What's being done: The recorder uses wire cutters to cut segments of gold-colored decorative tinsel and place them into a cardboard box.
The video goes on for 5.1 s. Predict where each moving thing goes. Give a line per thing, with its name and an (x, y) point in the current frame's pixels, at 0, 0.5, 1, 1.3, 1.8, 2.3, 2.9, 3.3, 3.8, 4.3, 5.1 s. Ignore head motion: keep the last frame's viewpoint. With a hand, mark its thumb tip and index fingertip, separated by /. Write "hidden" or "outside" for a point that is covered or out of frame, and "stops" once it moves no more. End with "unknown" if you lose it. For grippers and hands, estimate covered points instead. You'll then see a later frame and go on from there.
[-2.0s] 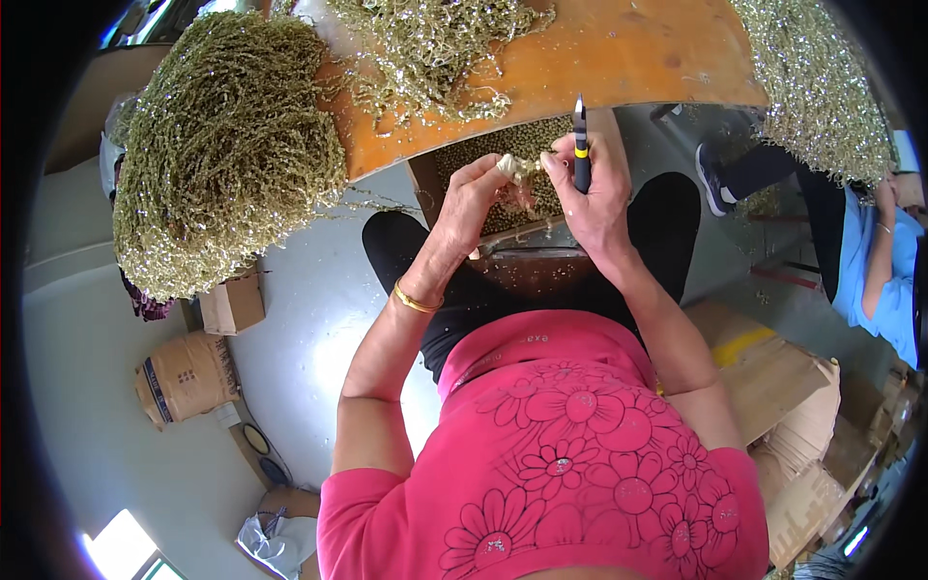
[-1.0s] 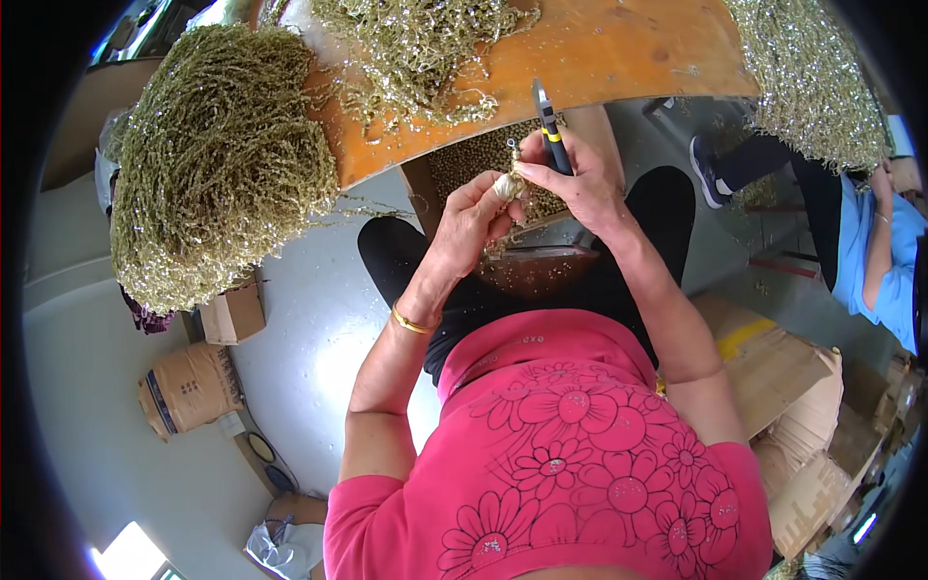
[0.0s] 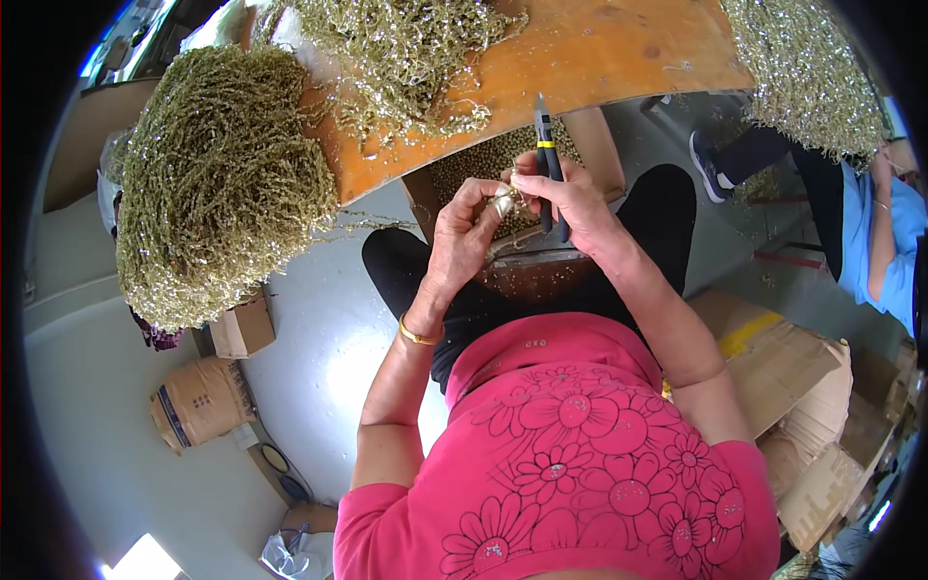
wire cutters with black and yellow handles: (547, 146) (566, 150) (537, 171) (576, 149) (556, 154) (564, 150) (570, 156) (577, 141) (560, 146) (575, 153) (578, 143)
thin bunch of gold tinsel strands: (512, 194) (514, 194) (512, 195) (518, 182) (514, 184) (518, 191) (520, 182) (518, 179) (514, 179) (518, 176) (526, 177)
left hand: (506, 209)/(508, 201) (498, 201)/(496, 189) (501, 201)/(503, 190) (499, 194)/(496, 185) (495, 199)/(492, 187) (505, 204)/(503, 188) (509, 194)/(506, 190) (502, 192)/(504, 187) (500, 193)/(497, 192) (507, 193)/(507, 184) (514, 189)/(509, 177)
right hand: (521, 175)/(522, 165) (522, 174)/(535, 160) (523, 176)/(539, 156) (538, 160)/(544, 154) (517, 180)/(525, 164) (529, 173)/(532, 172) (523, 168)/(542, 159) (540, 152)/(541, 153) (525, 176)/(527, 149) (526, 166)/(549, 147) (535, 155)/(547, 145)

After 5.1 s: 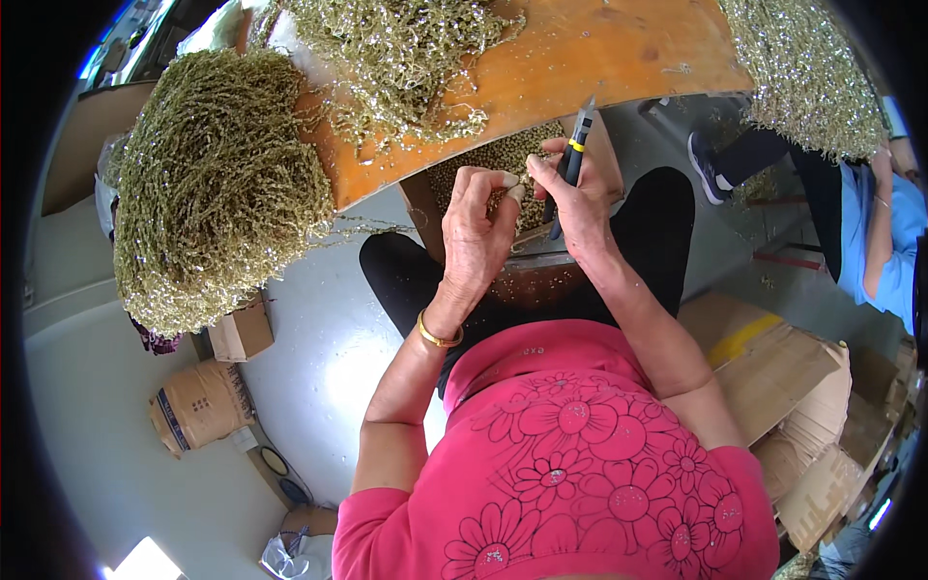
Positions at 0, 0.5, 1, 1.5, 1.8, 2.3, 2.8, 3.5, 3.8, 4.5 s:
wire cutters with black and yellow handles: (576, 148) (586, 150) (577, 147) (580, 153) (582, 156) (563, 167) (570, 157) (558, 171) (542, 186) (566, 168)
thin bunch of gold tinsel strands: (523, 183) (520, 193) (522, 184) (520, 197) (516, 180) (517, 185) (516, 182) (510, 206) (506, 203) (515, 199)
left hand: (512, 195)/(506, 183) (519, 205)/(513, 190) (510, 190)/(511, 180) (510, 205)/(512, 202) (515, 204)/(510, 199) (507, 196)/(505, 195) (504, 190)/(502, 187) (493, 188)/(504, 193) (490, 188)/(506, 187) (495, 188)/(505, 175)
right hand: (533, 160)/(545, 151) (544, 167)/(554, 146) (540, 166)/(543, 145) (540, 172)/(547, 150) (540, 174)/(549, 148) (523, 197)/(528, 166) (536, 188)/(534, 159) (526, 206)/(530, 183) (522, 199)/(527, 183) (531, 199)/(532, 178)

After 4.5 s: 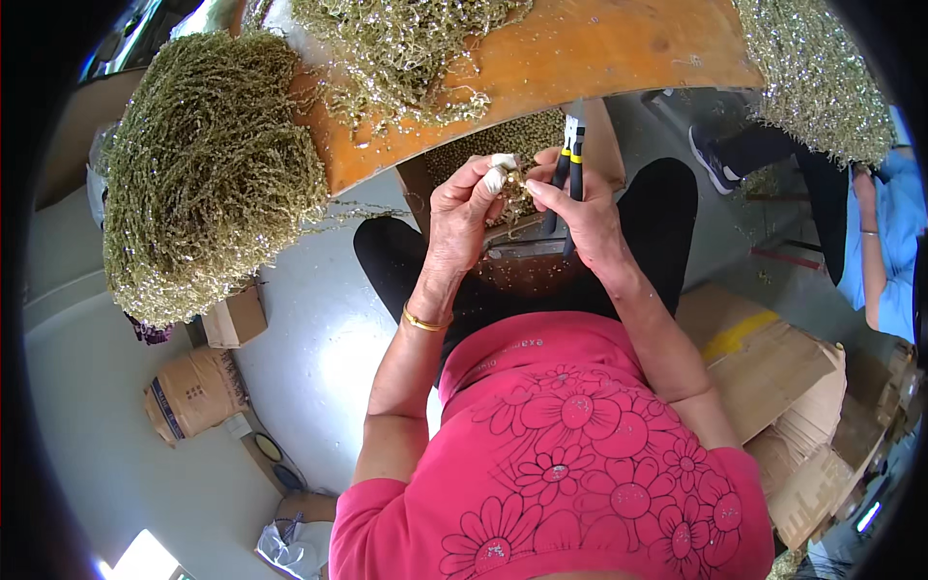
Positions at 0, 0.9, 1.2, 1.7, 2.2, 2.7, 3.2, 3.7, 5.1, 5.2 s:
wire cutters with black and yellow handles: (571, 155) (576, 165) (571, 165) (571, 166) (561, 166) (581, 167) (570, 152) (556, 156) (526, 165) (525, 165)
thin bunch of gold tinsel strands: (516, 186) (519, 194) (520, 188) (528, 182) (519, 194) (522, 193) (480, 200) (493, 188) stops
left hand: (497, 174)/(507, 160) (513, 194)/(510, 180) (512, 194)/(511, 179) (523, 204)/(526, 186) (511, 200)/(504, 191) (503, 203)/(506, 197) (438, 167)/(468, 162) (465, 164)/(473, 152) (473, 185)/(463, 149) (469, 182)/(461, 149)
right hand: (534, 186)/(535, 165) (532, 186)/(541, 160) (532, 188)/(543, 160) (548, 181)/(544, 164) (527, 198)/(529, 173) (537, 183)/(547, 168) (535, 169)/(541, 154) (520, 174)/(525, 163) (505, 191)/(508, 179) (507, 194)/(509, 180)

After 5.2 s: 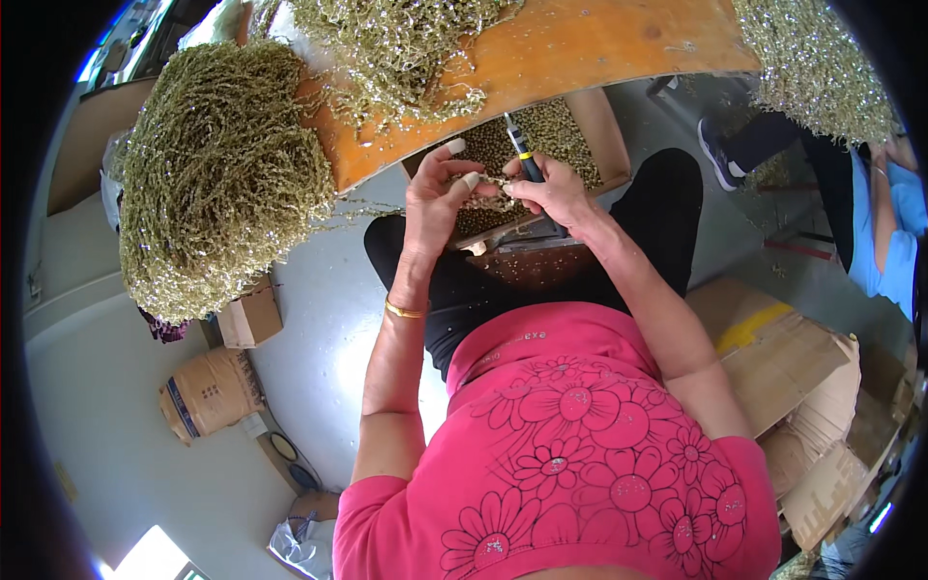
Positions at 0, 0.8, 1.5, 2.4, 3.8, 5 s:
wire cutters with black and yellow handles: (526, 158) (513, 168) (563, 203) (714, 86) (612, 190) (571, 129)
thin bunch of gold tinsel strands: (493, 183) (485, 210) (499, 176) outside (680, 16) (680, 16)
thin bunch of gold tinsel strands: hidden hidden hidden hidden outside (500, 205)
left hand: (471, 176)/(463, 145) (485, 182)/(489, 157) (439, 144)/(439, 153) outside unknown
right hand: (510, 187)/(512, 174) (504, 200)/(493, 180) (555, 231)/(543, 234) (701, 72)/(688, 78) (601, 186)/(590, 176) (527, 161)/(537, 129)

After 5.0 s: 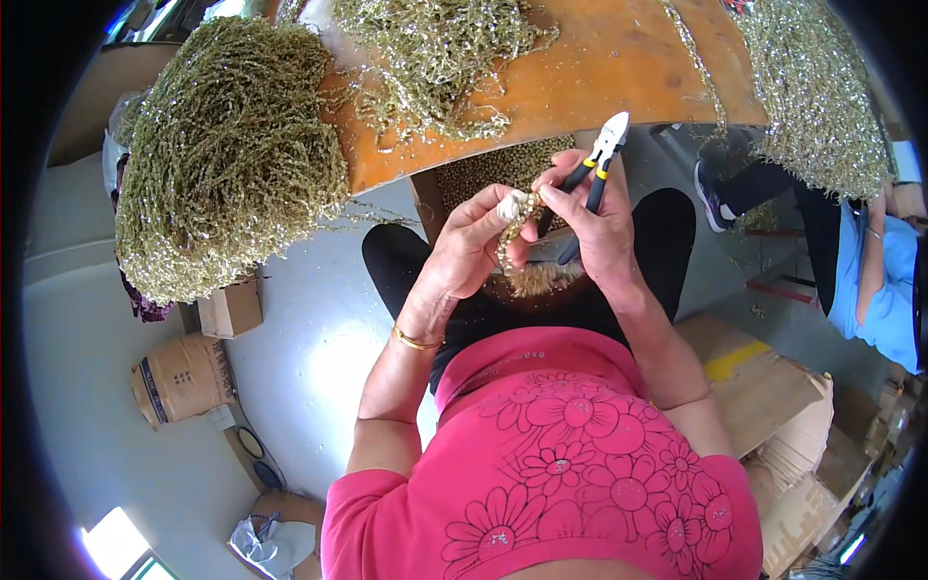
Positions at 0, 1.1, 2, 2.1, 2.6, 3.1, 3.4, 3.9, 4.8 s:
wire cutters with black and yellow handles: (594, 167) (565, 193) (568, 185) (566, 186) (577, 198) (596, 189) (611, 192) (601, 198) (524, 256)
thin bunch of gold tinsel strands: (519, 229) (525, 221) (536, 257) (537, 258) (548, 230) (549, 212) (548, 202) (525, 186) (460, 193)
left hand: (506, 203)/(523, 205) (516, 214)/(516, 201) (516, 219)/(527, 229) (514, 218)/(527, 228) (514, 219)/(526, 231) (488, 212)/(493, 225) (464, 204)/(482, 220) (452, 180)/(474, 195) (406, 134)/(427, 128)
right hand: (551, 191)/(562, 162) (529, 220)/(536, 194) (550, 209)/(539, 196) (551, 208)/(535, 199) (570, 210)/(577, 187) (590, 204)/(573, 196) (598, 213)/(578, 204) (587, 198)/(565, 198) (516, 279)/(511, 251)

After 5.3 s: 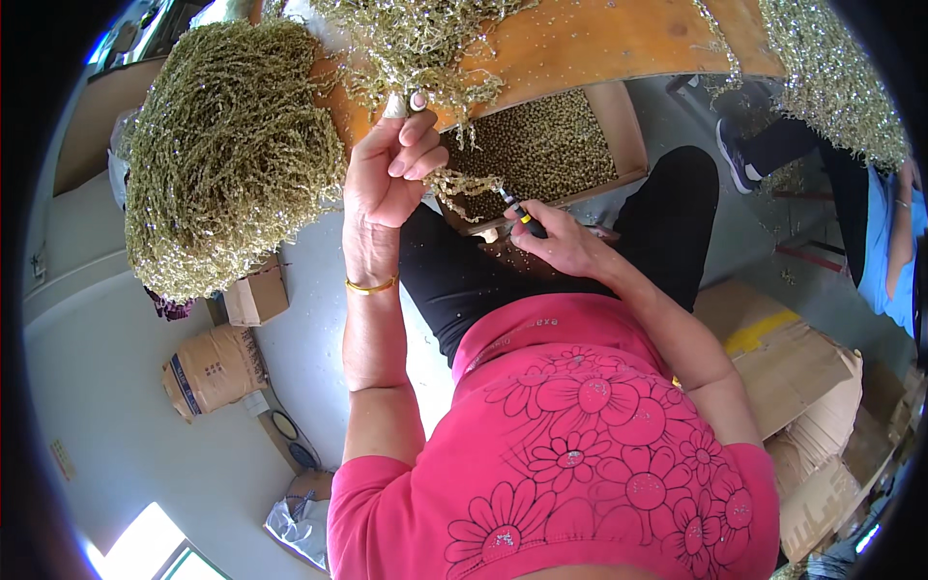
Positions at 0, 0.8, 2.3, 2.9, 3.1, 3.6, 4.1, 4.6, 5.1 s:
wire cutters with black and yellow handles: (523, 217) (599, 143) (617, 252) (589, 216) (589, 218) (593, 213) (594, 215) (591, 189) (583, 183)
thin bunch of gold tinsel strands: (452, 162) (498, 148) (516, 176) (525, 188) (525, 190) (528, 191) (533, 193) (534, 172) (533, 171)
left hand: (398, 111)/(415, 100) (496, 170)/(503, 172) (509, 187)/(520, 187) (527, 199)/(532, 200) (528, 203)/(530, 199) (526, 207)/(529, 194) (528, 204)/(531, 191) (526, 188)/(525, 172) (533, 175)/(526, 162)
right hand: (518, 239)/(515, 218) (567, 155)/(570, 134) (605, 273)/(598, 256) (594, 238)/(605, 206) (598, 240)/(608, 209) (605, 234)/(610, 193) (611, 241)/(615, 203) (611, 201)/(612, 186) (606, 192)/(610, 180)

